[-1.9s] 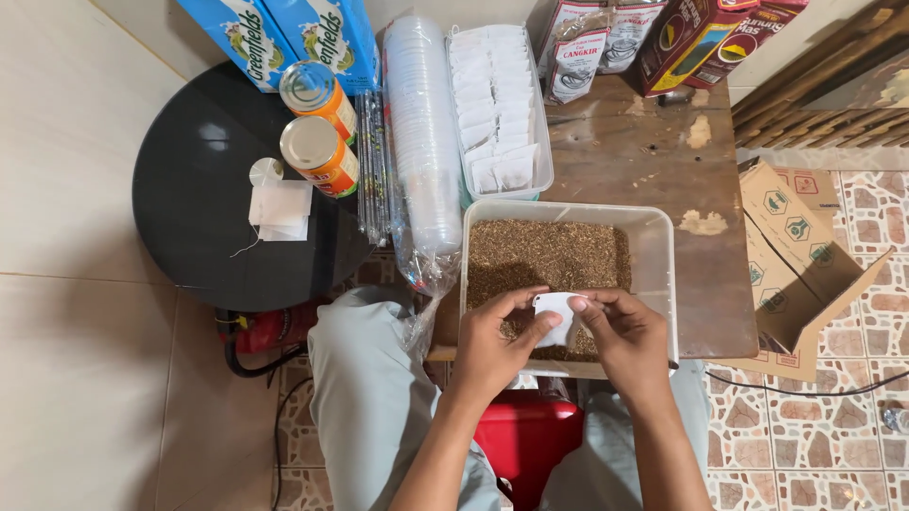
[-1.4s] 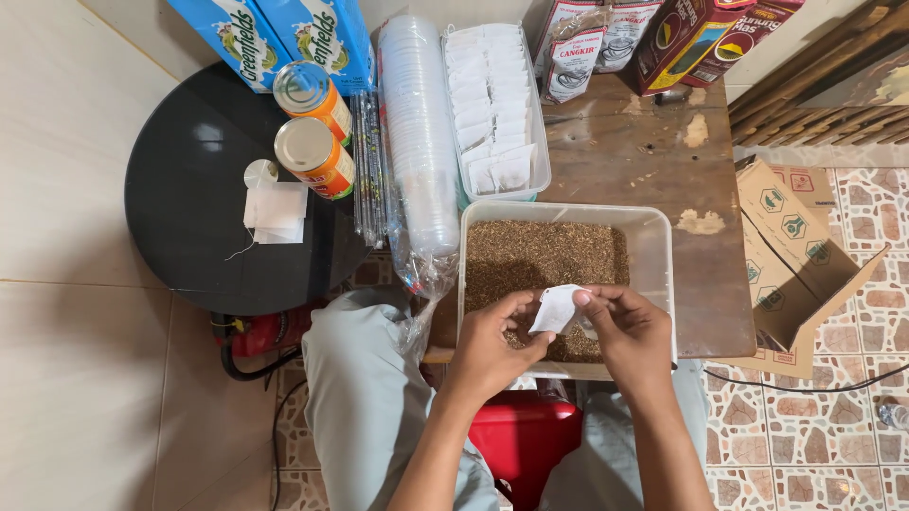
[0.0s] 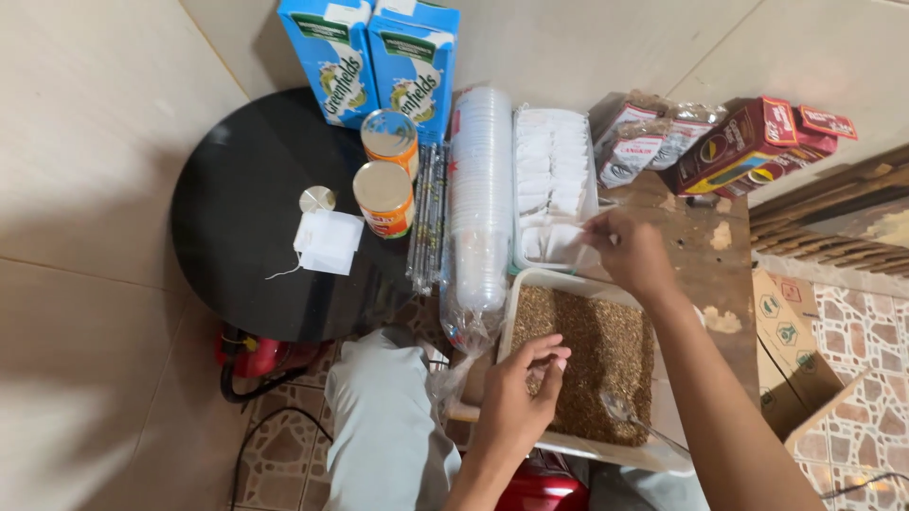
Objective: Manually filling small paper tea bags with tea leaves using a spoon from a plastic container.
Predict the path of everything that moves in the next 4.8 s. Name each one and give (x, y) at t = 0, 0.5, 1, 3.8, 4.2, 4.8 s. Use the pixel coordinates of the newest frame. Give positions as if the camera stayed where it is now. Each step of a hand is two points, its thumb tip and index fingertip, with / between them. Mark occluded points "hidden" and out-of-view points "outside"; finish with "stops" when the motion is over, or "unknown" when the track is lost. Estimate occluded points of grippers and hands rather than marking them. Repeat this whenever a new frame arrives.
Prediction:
white paper tea bag: (330, 240) (330, 240) (330, 240) (279, 187) (496, 292) (611, 411)
left hand: (563, 366)/(561, 336) (562, 359)/(561, 333) (561, 358)/(561, 332) (266, 203)/(272, 204) (450, 305)/(458, 306) (617, 417)/(602, 363)
right hand: (586, 237)/(589, 234) (586, 240)/(575, 221) (580, 255)/(547, 256) unknown

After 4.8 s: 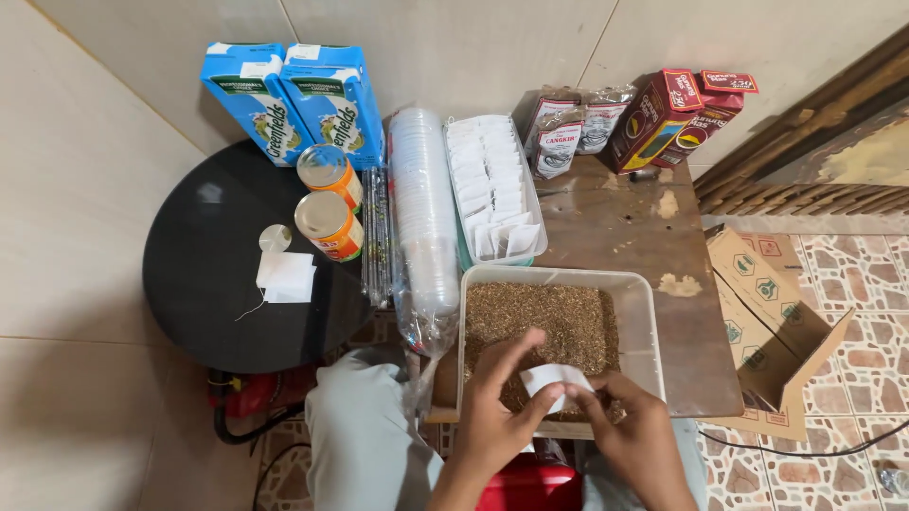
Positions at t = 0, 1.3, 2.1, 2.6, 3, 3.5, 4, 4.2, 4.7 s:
white paper tea bag: (555, 385) (539, 400) (537, 422) (535, 418) (536, 415) (531, 406) (502, 376) (500, 377) (493, 373)
metal spoon: (586, 393) (586, 393) (586, 393) (586, 393) (586, 393) (595, 394) (602, 395) (604, 394) (560, 337)
left hand: (556, 389)/(541, 341) (551, 408)/(553, 367) (577, 444)/(547, 416) (573, 450)/(555, 403) (571, 446)/(555, 399) (560, 426)/(539, 390) (530, 390)/(508, 361) (524, 390)/(507, 359) (517, 377)/(503, 352)
right hand: (573, 397)/(575, 396) (565, 409)/(560, 404) (564, 427)/(555, 422) (568, 436)/(547, 421) (567, 423)/(555, 420) (587, 420)/(573, 394) (631, 421)/(633, 409) (643, 411)/(635, 408) (581, 355)/(577, 354)

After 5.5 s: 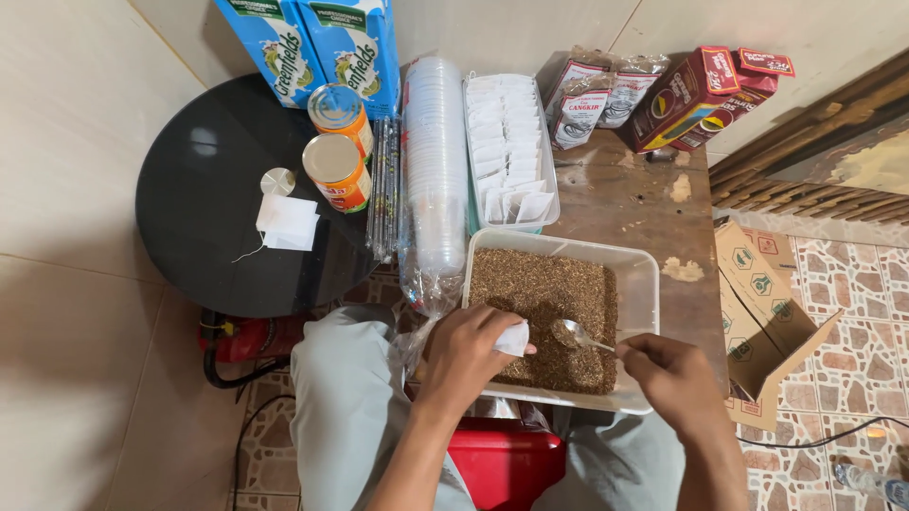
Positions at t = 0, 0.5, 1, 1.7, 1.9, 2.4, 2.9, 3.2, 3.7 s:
white paper tea bag: (511, 339) (525, 349) (529, 345) (485, 313) (492, 316) (513, 332) (532, 344) (538, 352) (506, 319)
metal spoon: (587, 339) (575, 350) (566, 345) (547, 342) (548, 342) (587, 338) (570, 352) (564, 353) (580, 335)
left hand: (519, 355)/(518, 321) (533, 368)/(533, 328) (549, 363)/(537, 334) (516, 327)/(490, 296) (519, 332)/(494, 300) (528, 348)/(517, 312) (530, 364)/(536, 324) (553, 369)/(547, 334) (534, 342)/(515, 305)
right hand: (622, 350)/(614, 358) (604, 354)/(596, 359) (575, 350)/(581, 334) (567, 345)/(562, 347) (571, 345)/(566, 345) (626, 346)/(618, 349) (597, 354)/(594, 356) (569, 358)/(579, 339) (615, 341)/(615, 331)

